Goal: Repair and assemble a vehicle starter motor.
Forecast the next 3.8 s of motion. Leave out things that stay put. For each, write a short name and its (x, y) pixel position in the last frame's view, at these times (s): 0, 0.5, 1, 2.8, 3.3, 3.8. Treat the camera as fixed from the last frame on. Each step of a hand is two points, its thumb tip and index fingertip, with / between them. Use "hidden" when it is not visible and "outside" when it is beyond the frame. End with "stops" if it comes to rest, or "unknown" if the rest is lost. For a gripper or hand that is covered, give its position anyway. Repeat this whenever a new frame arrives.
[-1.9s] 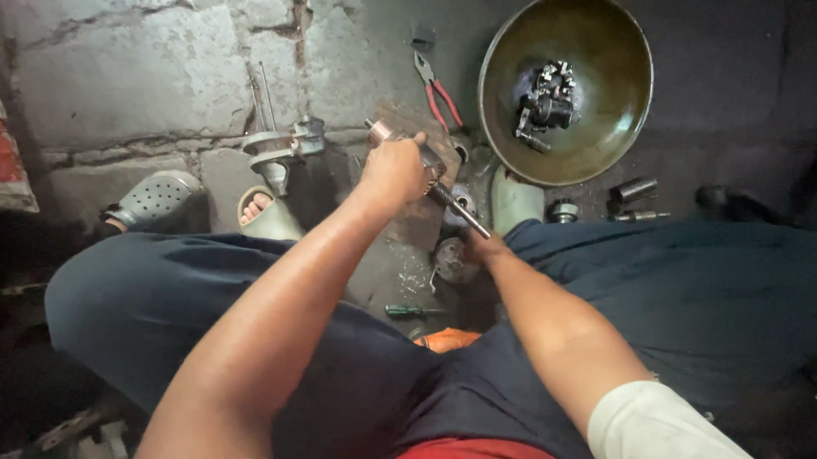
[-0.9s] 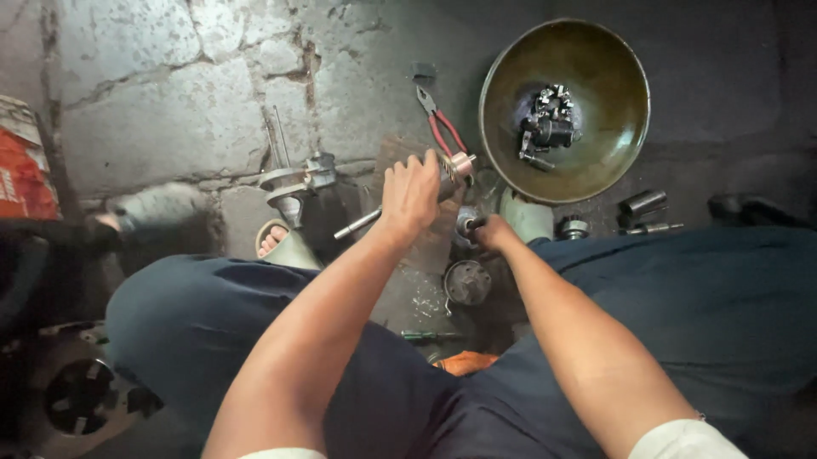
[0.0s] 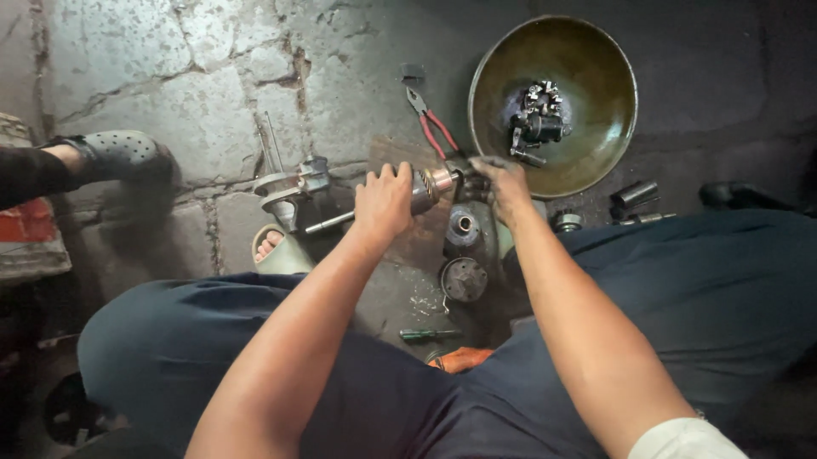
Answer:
left hand: (411, 219)/(401, 174) (401, 209)/(400, 168) (405, 202)/(402, 162) unknown
right hand: (476, 163)/(473, 163) (463, 226)/(477, 223) (469, 223)/(481, 223) outside outside outside

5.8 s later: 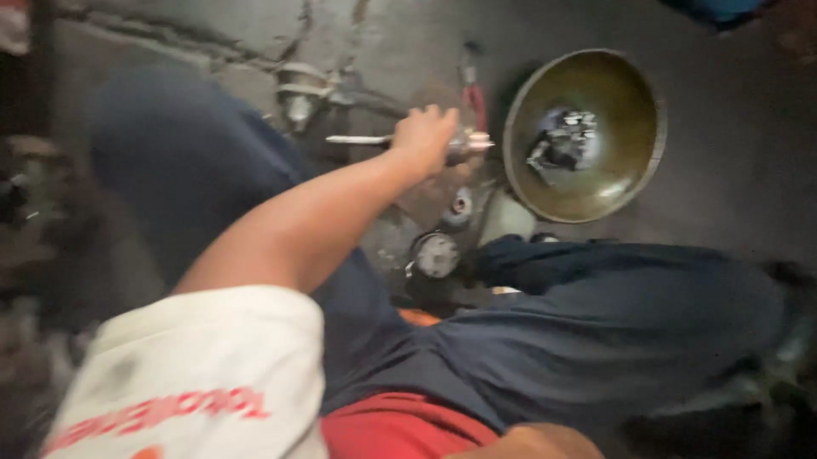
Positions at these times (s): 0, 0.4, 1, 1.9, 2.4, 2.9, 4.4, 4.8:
starter armature with shaft and copper commutator: (444, 144) (442, 157) (439, 152) (429, 150) (428, 146) (427, 146) (441, 158) (447, 161)
left hand: (435, 152)/(444, 119) (432, 165)/(443, 132) (430, 161)/(440, 130) (427, 156)/(439, 130) (415, 161)/(433, 125) (427, 158)/(434, 127) (376, 157)/(380, 141) (404, 166)/(397, 148)

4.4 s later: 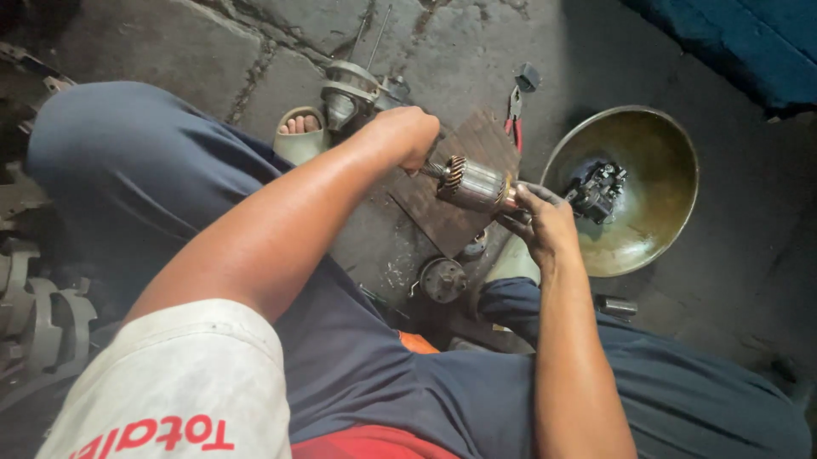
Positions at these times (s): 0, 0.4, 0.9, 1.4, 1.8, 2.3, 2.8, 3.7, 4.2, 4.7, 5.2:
starter armature with shaft and copper commutator: (472, 185) (478, 189) (473, 189) (473, 185) (471, 187) (468, 187) (468, 185) (473, 176) (482, 172) (486, 165) (488, 159)
left hand: (407, 171)/(413, 154) (435, 186)/(430, 166) (434, 162)/(433, 145) (438, 149)/(433, 154) (439, 151)/(436, 163) (416, 126)/(409, 116) (362, 138)/(354, 129) (370, 117)/(366, 107) (376, 136)/(367, 124) (422, 192)/(405, 184) (448, 223)/(430, 220)
right hand: (522, 188)/(514, 186) (526, 185)/(518, 187) (528, 183)/(521, 184) (524, 180)/(516, 180) (524, 178)/(513, 188) (529, 178)/(512, 194) (523, 210)/(522, 202) (526, 204)/(525, 200) (533, 197)/(528, 195) (488, 199)/(520, 143) (480, 190)/(502, 134)

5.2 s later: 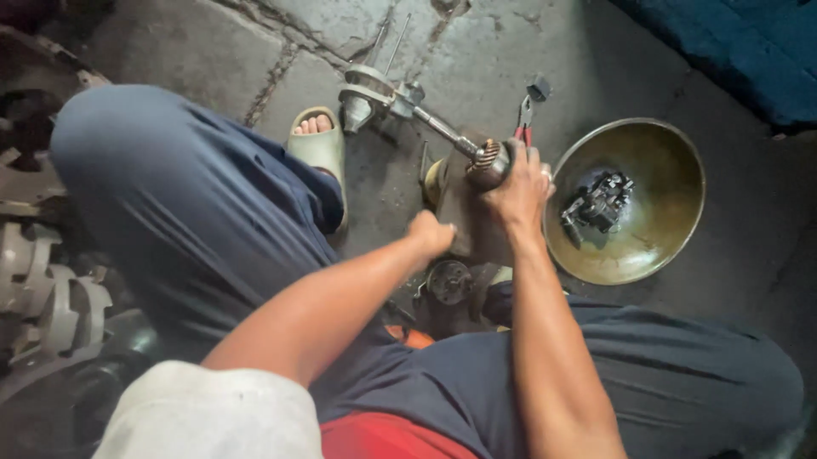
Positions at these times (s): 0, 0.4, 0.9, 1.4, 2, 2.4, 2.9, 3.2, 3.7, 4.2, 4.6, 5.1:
starter armature with shaft and copper commutator: (495, 166) (495, 164) (490, 160) (486, 161) (479, 153) (480, 156) (482, 149) (482, 148) (480, 149) (476, 149) (475, 142) (481, 146)
square brown wooden board: (472, 201) (472, 193) (470, 170) (478, 174) (468, 154) stops
left hand: (454, 228)/(435, 225) (447, 215)/(438, 207) (437, 190)/(431, 187) (434, 197)/(418, 194) (430, 118)/(432, 116) (412, 105)/(403, 102) (431, 53)/(417, 80) (417, 42)/(409, 78) (390, 40)/(379, 72) (391, 40)/(386, 75) (465, 135)/(445, 143) (444, 203)/(437, 196)
right hand: (487, 196)/(510, 142) (491, 191)/(509, 139) (482, 187)/(502, 134) (489, 189)/(495, 136) (499, 190)/(519, 146) (538, 166)/(540, 158) (584, 139)/(552, 153) (587, 136)/(552, 150) (589, 135)/(550, 150) (585, 131)/(547, 144) (488, 160)/(504, 131) (487, 172)/(494, 132)

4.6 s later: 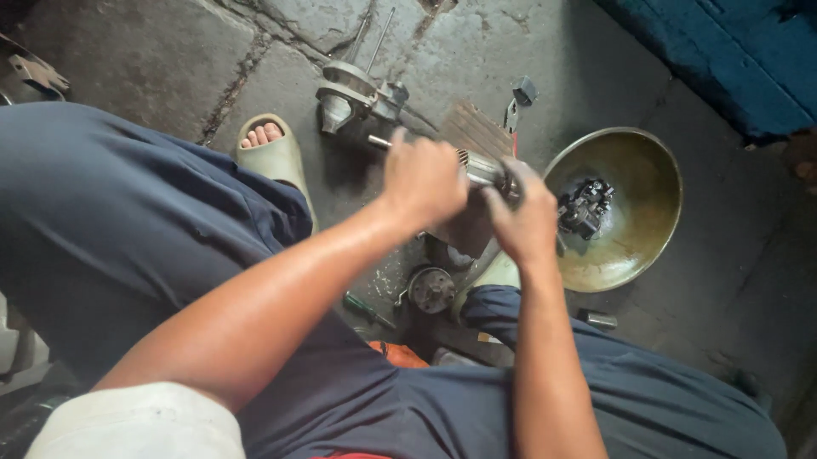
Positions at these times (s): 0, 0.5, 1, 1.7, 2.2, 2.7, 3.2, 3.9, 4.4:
left hand: (465, 163)/(443, 169) (440, 232)/(431, 223) (436, 258)/(432, 244) (447, 253)/(439, 234) (444, 251)/(443, 237) (443, 242)/(443, 236) (443, 164)/(440, 152) (454, 135)/(449, 141) (447, 143)/(428, 153)
right hand: (488, 189)/(506, 160) (487, 201)/(496, 160) (485, 199)/(495, 157) (485, 201)/(495, 159) (486, 200)/(495, 158) (483, 199)/(493, 172) stops

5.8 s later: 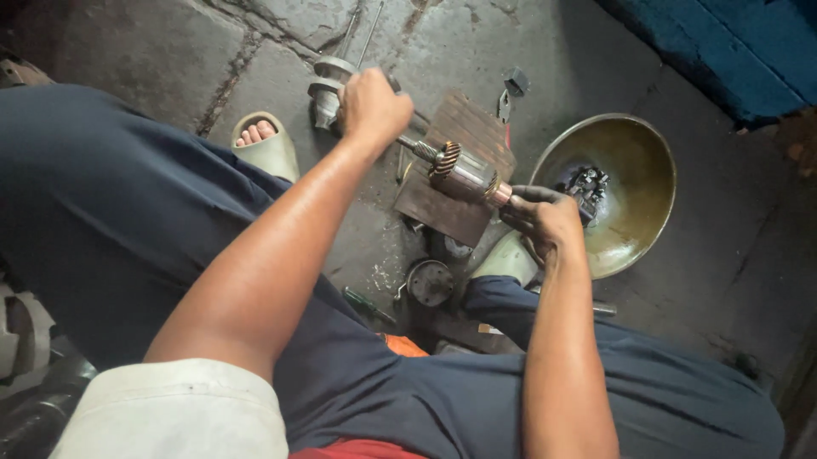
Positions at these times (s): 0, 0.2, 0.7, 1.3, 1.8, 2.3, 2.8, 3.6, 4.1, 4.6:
starter armature with shaft and copper commutator: (465, 175) (460, 172) (474, 168) (474, 165) (473, 168) (466, 178) (470, 170) (461, 156) stops
round metal end cap with wire: (429, 282) (429, 282) (429, 282) (429, 282) (429, 282) (429, 282) (429, 282) (430, 268) (446, 258) (451, 261)
left hand: (398, 92)/(385, 80) (373, 105)/(368, 113) (385, 100)/(369, 111) (389, 102)/(370, 109) (393, 110)/(381, 104) (465, 137)/(446, 90) (459, 178)/(471, 154) (459, 178)/(467, 141) (468, 175)/(468, 136) (459, 175)/(471, 139)
right hand: (515, 200)/(512, 189) (514, 195)/(510, 189) (520, 179)/(510, 197) (520, 181)/(518, 197) (524, 174)/(517, 196) (524, 167)/(516, 173) (542, 181)/(525, 190) (449, 276)/(456, 269) (459, 246)/(474, 257) (467, 236)/(483, 234)

